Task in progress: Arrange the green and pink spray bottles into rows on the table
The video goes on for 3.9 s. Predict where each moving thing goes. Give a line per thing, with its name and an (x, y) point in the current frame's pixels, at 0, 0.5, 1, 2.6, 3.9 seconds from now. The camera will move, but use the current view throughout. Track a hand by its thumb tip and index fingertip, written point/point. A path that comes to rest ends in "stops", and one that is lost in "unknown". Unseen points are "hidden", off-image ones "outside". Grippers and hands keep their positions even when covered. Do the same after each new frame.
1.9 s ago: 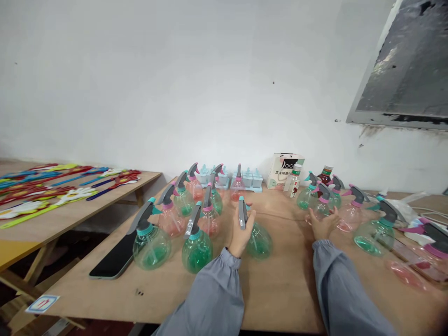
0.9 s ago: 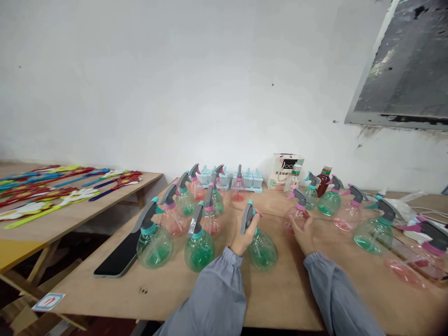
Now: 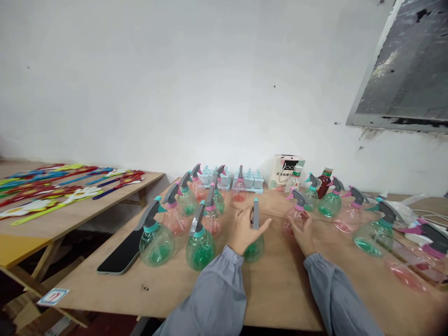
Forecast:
green spray bottle with teal collar: (255, 238) (256, 227) (242, 202) (239, 204) (239, 204)
pink spray bottle: (296, 217) (298, 217) (288, 224) (255, 237) (261, 246)
green spray bottle with teal collar: (310, 195) (310, 195) (310, 195) (300, 223) (299, 224)
left hand: (270, 221)/(261, 208) (257, 220)/(251, 207) (253, 205)/(239, 194) (265, 216)/(260, 213) (262, 215)/(264, 222)
right hand: (289, 217)/(301, 210) (289, 217)/(301, 210) (280, 224)/(288, 213) (298, 222)/(310, 217) (297, 220)/(313, 215)

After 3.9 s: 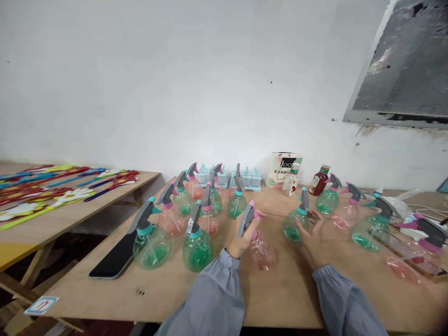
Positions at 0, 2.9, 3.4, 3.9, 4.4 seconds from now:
pink spray bottle: (260, 247) (238, 226) stops
green spray bottle with teal collar: (298, 222) (242, 273) stops
pink spray bottle: (413, 258) (316, 253) (313, 249) (295, 237) (289, 235)
left hand: (260, 214)/(262, 221) (252, 237)/(250, 244) (260, 249)/(249, 225) (248, 248)/(242, 229) (245, 255)/(241, 242)
right hand: (295, 218)/(311, 212) (316, 249)/(333, 243) (310, 237)/(307, 216) (290, 214)/(289, 206) (288, 216)/(285, 206)

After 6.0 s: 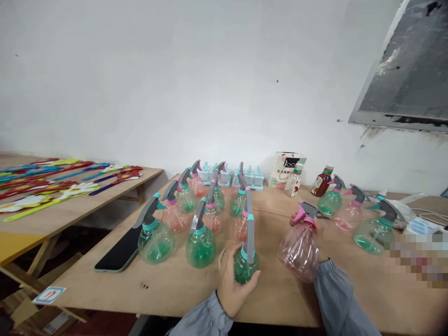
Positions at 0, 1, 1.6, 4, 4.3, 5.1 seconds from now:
pink spray bottle: hidden (298, 248) hidden (258, 183) stops
green spray bottle with teal collar: (374, 231) (374, 231) (374, 231) (365, 234) (319, 237) (289, 233)

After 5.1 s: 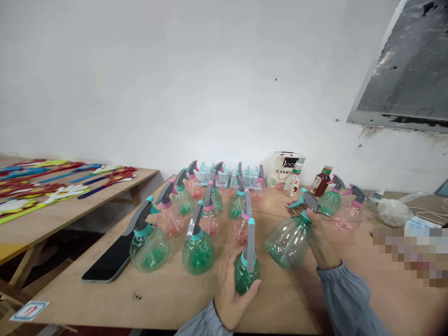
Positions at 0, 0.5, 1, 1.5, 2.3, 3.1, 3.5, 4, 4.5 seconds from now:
green spray bottle with teal collar: (291, 237) (291, 239) (290, 232) (289, 226) (262, 201) stops
pink spray bottle: (349, 213) (349, 213) (349, 213) (349, 213) (349, 213) (319, 223) (295, 242) (281, 238) (282, 236)

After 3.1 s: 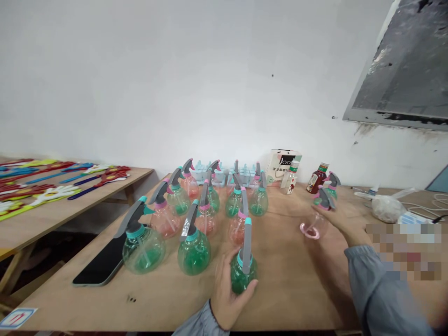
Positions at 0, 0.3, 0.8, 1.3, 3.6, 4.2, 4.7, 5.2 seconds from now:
pink spray bottle: (315, 220) (292, 240) (277, 236) (278, 234) (271, 224) stops
green spray bottle with pink collar: (329, 192) (329, 192) (329, 192) (329, 192) (317, 217) (302, 270) (289, 267) (290, 269)
right hand: (312, 203)/(320, 198) (287, 218)/(290, 214) (278, 211)/(276, 211) (285, 207)/(284, 210) (311, 202)/(321, 198) (294, 251)/(289, 233) (290, 240)/(290, 244) (290, 247)/(287, 249)

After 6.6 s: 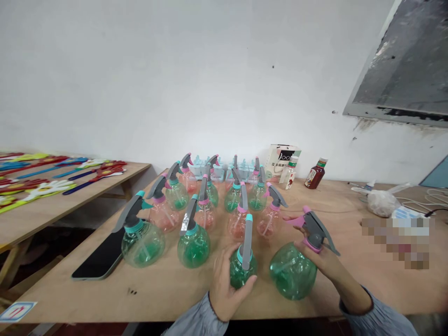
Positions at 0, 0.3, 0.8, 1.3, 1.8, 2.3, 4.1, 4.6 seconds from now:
green spray bottle with pink collar: hidden (298, 272) (295, 263) (301, 261) (313, 257) hidden (326, 194) (326, 194)

